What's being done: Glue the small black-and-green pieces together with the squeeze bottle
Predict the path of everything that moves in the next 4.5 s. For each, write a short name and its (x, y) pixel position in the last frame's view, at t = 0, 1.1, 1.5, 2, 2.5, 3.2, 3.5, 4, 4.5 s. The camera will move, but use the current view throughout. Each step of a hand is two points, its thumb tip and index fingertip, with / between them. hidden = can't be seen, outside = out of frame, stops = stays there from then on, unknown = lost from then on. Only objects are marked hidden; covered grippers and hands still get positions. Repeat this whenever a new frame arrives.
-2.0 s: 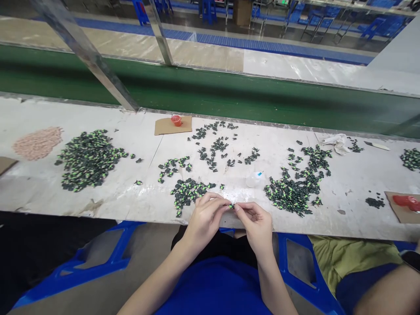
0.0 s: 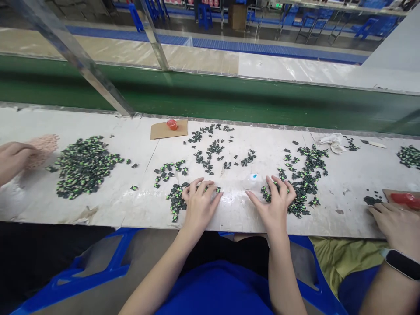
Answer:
clear squeeze bottle with blue tip: (251, 182) (244, 197) (243, 197) (243, 198) (245, 197) (248, 198) (256, 188) stops
small black-and-green piece: (219, 190) (222, 202) stops
left hand: (220, 191)/(218, 190) (217, 200)/(220, 195) (217, 200)/(220, 196) (216, 201)/(220, 197) (216, 201)/(220, 198) (217, 201)/(220, 198) (217, 199)/(222, 198) (210, 171)/(214, 177) (224, 201)/(229, 204)
right hand: (250, 189)/(264, 178) (243, 192)/(242, 200) (242, 192)/(242, 201) (242, 192)/(242, 201) (243, 191)/(243, 199) (248, 191)/(247, 199) (252, 189)/(263, 188) (244, 190)/(260, 181) (232, 208)/(232, 205)

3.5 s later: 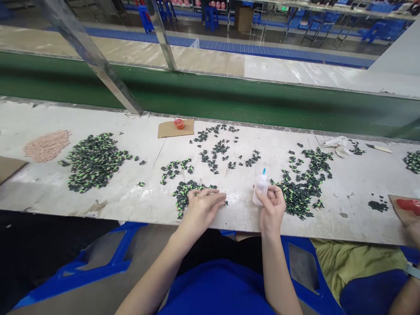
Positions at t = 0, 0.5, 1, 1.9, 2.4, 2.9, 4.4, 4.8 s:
small black-and-green piece: (226, 203) (224, 202) (226, 202) (229, 203) (233, 204) (236, 207) (237, 216) (246, 212)
left hand: (221, 198)/(226, 198) (214, 171)/(218, 176) (228, 200)/(233, 203) (222, 200)/(227, 201) (229, 205)/(234, 204) (234, 209)/(237, 207) (236, 218)/(240, 217) (237, 216)/(242, 206)
right hand: (256, 189)/(267, 188) (247, 190)/(263, 182) (236, 207)/(236, 204) (236, 203)/(232, 204) (237, 207)/(234, 208) (240, 212)/(236, 211) (238, 219)/(243, 212) (250, 216)/(246, 215)

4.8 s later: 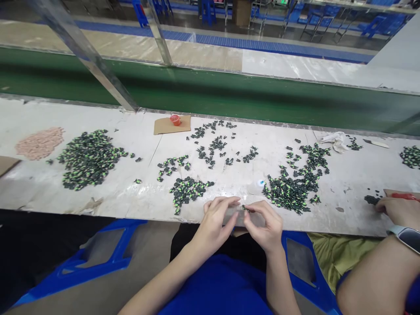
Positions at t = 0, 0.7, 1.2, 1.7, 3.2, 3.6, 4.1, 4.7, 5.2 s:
clear squeeze bottle with blue tip: (258, 187) (255, 188) (266, 200) (249, 197) (243, 196) (244, 196) (258, 185) (257, 176) (255, 176)
small black-and-green piece: hidden hidden hidden (220, 199) (221, 199) (221, 199) (222, 201) (222, 188) (206, 198)
left hand: (234, 212)/(240, 202) (214, 182)/(220, 184) (217, 201)/(224, 205) (217, 200)/(220, 192) (217, 200)/(219, 192) (217, 200)/(219, 191) (219, 199)/(223, 190) (219, 188)/(222, 187) (201, 202)/(205, 199)
right hand: (247, 211)/(244, 209) (249, 190)/(256, 186) (260, 200)/(260, 194) (247, 190)/(246, 198) (241, 189)/(240, 198) (241, 189)/(241, 198) (253, 188)/(264, 187) (247, 177)/(261, 169) (217, 168)/(213, 167)

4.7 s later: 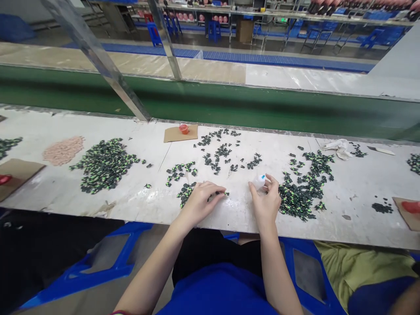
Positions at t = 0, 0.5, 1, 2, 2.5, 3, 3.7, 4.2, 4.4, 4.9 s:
clear squeeze bottle with blue tip: (261, 183) (258, 183) (258, 183) (258, 183) (258, 183) (258, 183) (257, 186) (259, 198) (263, 198) (251, 201)
small black-and-green piece: (227, 194) (212, 204) (216, 209) (227, 213) (231, 219) (245, 217) hidden hidden hidden hidden
left hand: (224, 194)/(227, 193) (207, 207)/(210, 204) (211, 209)/(216, 205) (221, 211)/(229, 200) (226, 216)/(235, 212) (231, 213)/(239, 207) (219, 193)/(223, 195) (226, 199)/(229, 202) (225, 201)/(227, 202) (224, 199)/(226, 197)
right hand: (251, 183)/(265, 176) (223, 175)/(219, 173) (223, 176)/(219, 176) (227, 213)/(229, 214) (230, 217)/(238, 209) (246, 217)/(247, 215) (251, 185)/(259, 181) (258, 196)/(260, 197) (261, 194)/(260, 197) (247, 196)/(254, 206)

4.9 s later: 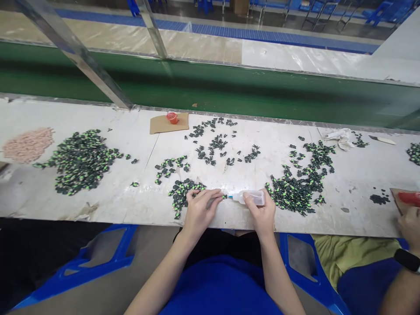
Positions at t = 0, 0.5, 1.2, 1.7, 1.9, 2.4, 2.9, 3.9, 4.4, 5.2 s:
clear squeeze bottle with blue tip: (250, 198) (249, 198) (250, 198) (249, 198) (251, 198) (259, 184) (251, 177) stops
small black-and-green piece: (224, 197) (225, 197) (225, 196) (225, 196) (225, 197) (224, 197) (224, 197) (230, 198) (238, 207) (248, 214)
left hand: (220, 195)/(222, 193) (220, 195)/(222, 192) (220, 195)/(221, 192) (220, 195)/(222, 192) (220, 195)/(221, 192) (219, 190)/(221, 186) (211, 164)/(214, 168) (223, 195)/(230, 197) (228, 205)/(238, 207) (242, 211)/(250, 210)
right hand: (245, 193)/(252, 202) (245, 192)/(253, 204) (246, 192)/(252, 202) (245, 192)/(253, 204) (247, 192)/(255, 203) (249, 185)/(263, 181) (253, 193)/(262, 185) (234, 199)/(230, 199) (239, 210)/(241, 203) (251, 213)/(252, 200)

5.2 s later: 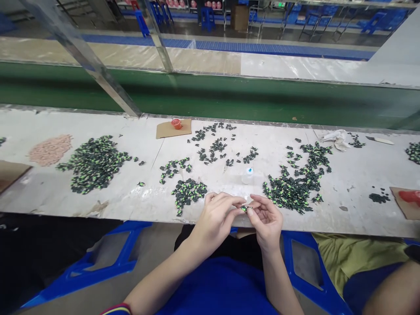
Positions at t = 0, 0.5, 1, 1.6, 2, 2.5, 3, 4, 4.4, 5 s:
clear squeeze bottle with blue tip: (248, 176) (248, 176) (248, 176) (249, 176) (255, 182) (274, 193) (253, 193) (243, 190) stops
bunch of black-and-green pieces: (175, 168) (175, 168) (172, 170) (177, 177) (186, 183) hidden hidden hidden hidden hidden
left hand: (239, 206)/(247, 205) (237, 205)/(247, 209) (189, 167)/(192, 162) (198, 167)/(197, 156) (206, 181)/(209, 178) (215, 185)/(214, 186) (218, 196)/(224, 190) (219, 193)/(221, 189) stops
right hand: (247, 208)/(249, 197) (244, 211)/(246, 200) (276, 189)/(283, 182) (243, 179)/(247, 171) (245, 187)/(254, 184) (274, 190)/(271, 189) (251, 188)/(252, 196) (241, 186)/(242, 196) stops

